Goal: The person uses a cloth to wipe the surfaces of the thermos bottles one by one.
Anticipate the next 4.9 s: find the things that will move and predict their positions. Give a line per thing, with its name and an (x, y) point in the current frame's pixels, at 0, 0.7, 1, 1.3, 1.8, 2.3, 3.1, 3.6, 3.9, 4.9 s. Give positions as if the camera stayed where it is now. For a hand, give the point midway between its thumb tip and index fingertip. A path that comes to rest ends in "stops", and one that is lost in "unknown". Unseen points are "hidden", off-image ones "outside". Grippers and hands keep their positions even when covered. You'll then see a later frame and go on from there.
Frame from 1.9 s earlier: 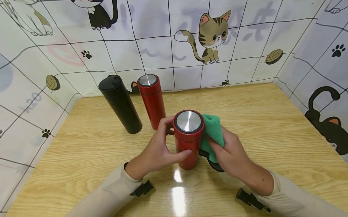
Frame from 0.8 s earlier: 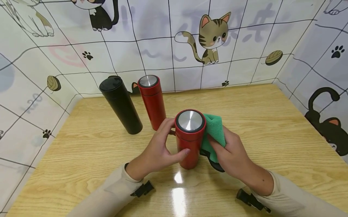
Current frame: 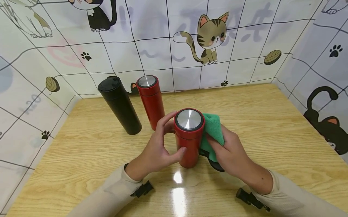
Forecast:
red thermos bottle with silver lid: (189, 140) (189, 140) (189, 140) (187, 139) (186, 141) (182, 145) (168, 140) (166, 139) (166, 141) (169, 133)
green cloth with black trim: (212, 136) (212, 137) (212, 137) (211, 137) (209, 139) (205, 143) (211, 131) (202, 133) (202, 133) (202, 144)
left hand: (184, 131) (190, 133) (188, 132) (185, 131) (184, 131) (190, 135) (185, 132) (183, 132) (184, 134) (177, 124)
right hand: (206, 127) (206, 128) (205, 128) (205, 129) (202, 132) (198, 136) (212, 125) (202, 133) (201, 133) (203, 131)

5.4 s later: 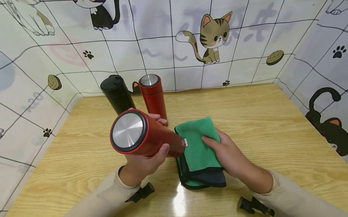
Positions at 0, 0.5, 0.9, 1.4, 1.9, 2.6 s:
red thermos bottle with silver lid: (154, 138) (157, 134) (160, 136) (175, 111) (186, 106) (187, 102)
green cloth with black trim: (200, 152) (195, 164) (195, 163) (200, 164) (200, 171) (198, 173)
left hand: (160, 129) (156, 121) (161, 123) (180, 97) (191, 90) (193, 87)
right hand: (201, 133) (196, 144) (195, 143) (203, 144) (207, 156) (206, 159)

